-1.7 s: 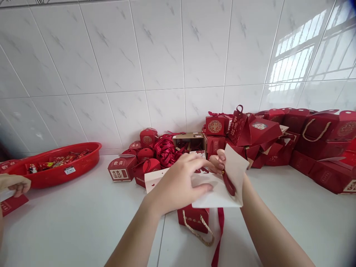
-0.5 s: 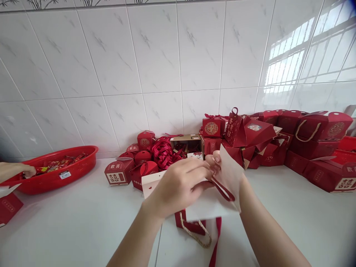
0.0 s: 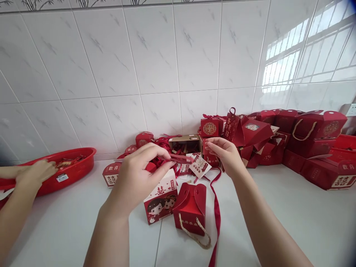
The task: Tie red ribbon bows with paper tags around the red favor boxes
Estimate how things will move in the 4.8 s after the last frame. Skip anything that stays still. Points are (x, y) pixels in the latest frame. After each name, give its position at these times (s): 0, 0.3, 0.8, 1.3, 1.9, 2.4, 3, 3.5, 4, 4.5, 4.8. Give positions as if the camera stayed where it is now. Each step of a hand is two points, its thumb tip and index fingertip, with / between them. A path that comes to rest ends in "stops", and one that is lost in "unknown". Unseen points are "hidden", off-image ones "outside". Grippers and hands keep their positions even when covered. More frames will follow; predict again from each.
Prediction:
dark red handle strap: (181, 158) (183, 170) (187, 176) (203, 180) (206, 191) (205, 191) (223, 192) (216, 178) (192, 162) (188, 161) (206, 160)
cartoon couple favor box: (161, 199) (161, 199) (161, 199) (161, 199) (161, 199) (161, 199) (159, 197) (159, 181) (177, 177) (181, 175) (175, 175)
left hand: (168, 161)/(169, 162) (181, 171)/(181, 173) (182, 166)/(183, 168) (188, 171)/(193, 162) (194, 176)/(200, 174) (194, 176)/(201, 182) (158, 188)/(153, 166) (155, 162)/(154, 150) (164, 147)/(168, 146) (169, 149)/(170, 152) (162, 147)/(162, 154)
right hand: (207, 144)/(206, 142) (189, 173)/(187, 173) (185, 170)/(188, 168) (198, 167)/(198, 167) (204, 171)/(204, 170) (205, 177)/(204, 178) (215, 163)/(214, 164) (212, 156)/(210, 159) (189, 159)/(191, 163) (189, 162)/(191, 168) (213, 159)/(213, 162)

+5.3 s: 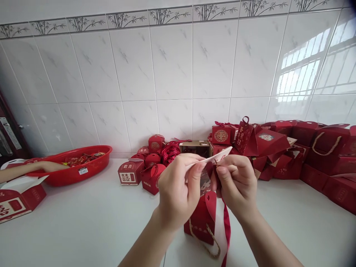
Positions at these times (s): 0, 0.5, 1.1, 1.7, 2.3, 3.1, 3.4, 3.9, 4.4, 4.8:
dark red handle strap: (216, 177) (216, 176) (225, 171) (219, 178) (211, 157) (220, 150) (223, 149) (238, 184) (231, 176) (235, 178)
cartoon couple favor box: (205, 172) (208, 169) (208, 183) (206, 180) (196, 166) (201, 167) (208, 178) (210, 189) (213, 189) (213, 188)
left hand: (198, 163)/(202, 164) (204, 170)/(208, 172) (228, 191)/(197, 179) (209, 182)/(192, 185) (197, 163)/(187, 170) (204, 168)/(196, 172) (213, 180)/(204, 185) (220, 188)/(207, 190) (217, 190)/(204, 192) (220, 188)/(209, 190)
right hand: (219, 168)/(222, 171) (214, 169)/(220, 167) (210, 171)/(221, 163) (216, 176)/(213, 169) (218, 161)/(223, 167) (228, 161)/(232, 157) (234, 165)/(229, 153) (231, 180)/(229, 170) (226, 175)/(214, 173) (230, 175)/(215, 178)

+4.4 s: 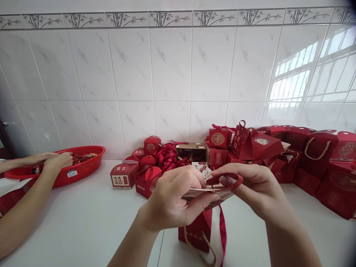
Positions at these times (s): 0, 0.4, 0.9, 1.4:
dark red handle strap: (229, 182) (233, 184) (234, 183) (234, 191)
cartoon couple favor box: (210, 195) (211, 195) (207, 188) (207, 188)
left hand: (214, 197)/(201, 199) (218, 195)/(207, 197) (215, 189)/(205, 194) (216, 190)/(205, 199)
right hand: (224, 181)/(212, 178) (229, 181)/(213, 183) (228, 182)/(213, 178) (227, 188)/(213, 185)

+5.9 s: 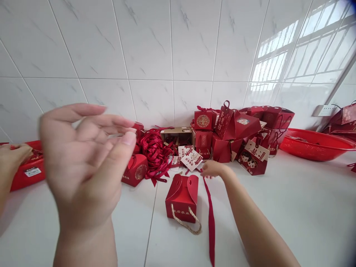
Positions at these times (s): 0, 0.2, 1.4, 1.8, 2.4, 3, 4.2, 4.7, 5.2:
red satin ribbon: (211, 219) (203, 174) (210, 168) (225, 184) (212, 183) (228, 201) (205, 207) (196, 185) (196, 194)
right hand: (199, 177)/(207, 176) (196, 164)/(208, 164) (268, 136)/(250, 134) (251, 135)/(254, 108) (233, 122)/(230, 124) (200, 183)/(191, 172) (191, 171)/(186, 173) (232, 129)/(229, 134) (185, 172)/(194, 175)

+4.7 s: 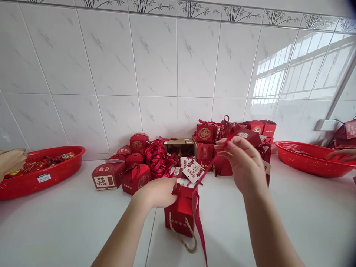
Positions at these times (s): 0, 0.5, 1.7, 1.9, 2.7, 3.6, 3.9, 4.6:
red favor box with rope handle: (181, 211) (186, 209) (189, 214) (189, 213) (189, 214) (187, 211) stops
red satin ribbon: (197, 194) (198, 205) (203, 206) (203, 206) (203, 204) (203, 202) (204, 198) (194, 189)
left hand: (174, 197)/(174, 195) (175, 185)/(173, 187) (176, 190)/(179, 188) (175, 191)/(179, 190) (171, 175)/(171, 176) (173, 193)/(173, 193) (175, 192)/(176, 190) (174, 198)/(172, 199)
right hand: (228, 144)/(227, 148) (188, 182)/(196, 185) (186, 191)/(191, 191) (184, 188)/(192, 189) (186, 186)/(187, 191) (204, 199)/(198, 193) (202, 196)/(200, 194) (197, 189)/(204, 195)

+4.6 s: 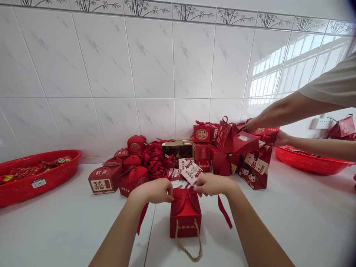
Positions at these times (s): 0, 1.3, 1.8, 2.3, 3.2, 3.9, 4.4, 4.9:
red favor box with rope handle: (185, 213) (184, 215) (185, 213) (185, 213) (185, 213) (186, 214) (185, 213) (178, 223)
red satin ribbon: (192, 191) (182, 192) (189, 182) (172, 179) (194, 186) (198, 180) (193, 167) (189, 174)
right hand: (194, 191)/(202, 196) (193, 190)/(204, 192) (199, 156)/(199, 169) (195, 197)/(192, 181) (201, 187)/(201, 189) (201, 155)/(197, 164) (197, 154)/(195, 147) (198, 156)/(196, 145)

